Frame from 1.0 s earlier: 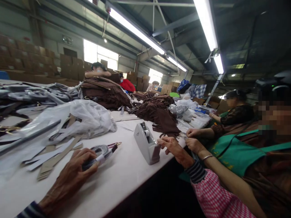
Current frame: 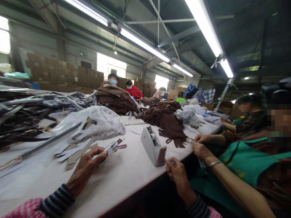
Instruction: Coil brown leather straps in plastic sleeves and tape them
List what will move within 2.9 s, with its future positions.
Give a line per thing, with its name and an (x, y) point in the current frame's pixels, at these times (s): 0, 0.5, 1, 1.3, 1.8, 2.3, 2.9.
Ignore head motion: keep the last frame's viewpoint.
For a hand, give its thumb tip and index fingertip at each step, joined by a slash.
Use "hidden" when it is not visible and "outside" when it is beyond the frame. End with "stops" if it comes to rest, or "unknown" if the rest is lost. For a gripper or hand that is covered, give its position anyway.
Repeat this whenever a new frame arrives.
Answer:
plastic-sleeved leather strap: (110, 148) (110, 150) (111, 149) (113, 151) (114, 155) (108, 155) (94, 170)
piece of clear tape: (165, 161) (111, 152) (111, 151) hidden hidden hidden hidden
left hand: (108, 150)/(107, 157) (109, 153)/(107, 159) (109, 151)/(106, 160) (107, 150)/(105, 159) (112, 156)/(108, 165) (109, 151)/(102, 161) (97, 160)/(94, 160)
right hand: (163, 159)/(169, 167) (109, 151)/(116, 157) (108, 151)/(115, 157) (108, 155)/(112, 158) (107, 160)/(109, 154) (115, 155)/(109, 151) (112, 168)/(113, 146)

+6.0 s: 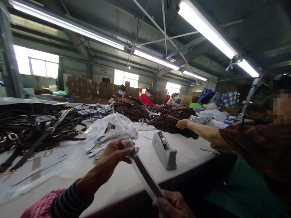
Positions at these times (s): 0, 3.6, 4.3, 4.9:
plastic-sleeved leather strap: (142, 171) (143, 141) (137, 165) (146, 169)
right hand: (159, 194)/(157, 208) (173, 165)/(172, 160) (144, 167)/(140, 165) unknown

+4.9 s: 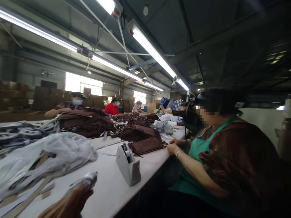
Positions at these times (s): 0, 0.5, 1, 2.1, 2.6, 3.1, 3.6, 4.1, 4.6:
plastic-sleeved leather strap: (89, 209) (98, 209) (89, 183) (95, 198) outside outside (82, 208) (88, 200) (79, 202)

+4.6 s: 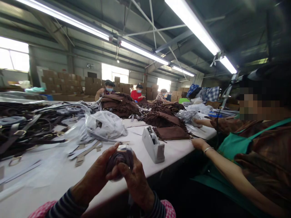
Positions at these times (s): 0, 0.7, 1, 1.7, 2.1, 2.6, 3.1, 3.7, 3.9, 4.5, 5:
plastic-sleeved leather strap: (121, 160) (114, 165) (111, 166) (106, 165) (102, 171) (108, 163) (106, 163) (106, 164) (104, 163) (103, 164) (110, 164)
beige paper strip: hidden hidden hidden hidden hidden hidden (97, 146) (87, 147) (98, 139) (116, 171) (120, 174)

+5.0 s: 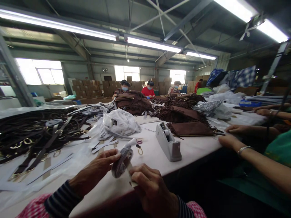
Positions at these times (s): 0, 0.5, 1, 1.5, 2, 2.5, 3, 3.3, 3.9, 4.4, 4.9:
plastic-sleeved leather strap: (123, 160) (122, 162) (127, 158) (126, 158) (126, 159) (127, 158) (126, 159) (125, 153) (125, 149) (126, 152) (124, 151)
beige paper strip: (131, 173) (129, 170) (132, 163) (129, 156) (130, 161) (130, 161) (128, 157) (127, 154) (125, 148) (127, 154) (125, 150)
left hand: (124, 154)/(126, 159) (125, 155)/(122, 163) (129, 167)/(129, 167) (127, 166)/(128, 151) (129, 165)/(129, 161) (132, 165)/(133, 164) (130, 164)/(127, 165) (127, 153)/(124, 158) (125, 151)/(123, 152) (127, 159)/(126, 157) (124, 154)/(122, 153)
right hand: (136, 184)/(130, 189) (133, 172)/(126, 176) (133, 165)/(133, 169) (131, 161)/(129, 158) (130, 163)/(130, 161) (133, 160)/(133, 162) (132, 163)/(129, 163) (130, 156)/(126, 153) (149, 144)/(147, 134) (173, 137)/(176, 142) (176, 139)/(178, 143)

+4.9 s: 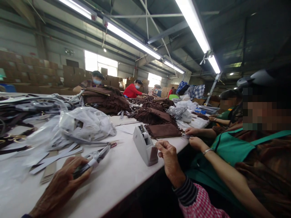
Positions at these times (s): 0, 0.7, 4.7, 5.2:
plastic-sleeved leather strap: (92, 163) (101, 168) hidden hidden
plastic-sleeved leather strap: (80, 141) (80, 141) (96, 149) (67, 190)
beige paper strip: (93, 162) (105, 166) hidden hidden
piece of clear tape: (154, 143) (155, 164) hidden hidden
left hand: (91, 168)/(89, 166) (105, 170)/(101, 174) unknown
right hand: (156, 144)/(157, 147) (153, 163)/(156, 169) (93, 160)/(93, 164) unknown

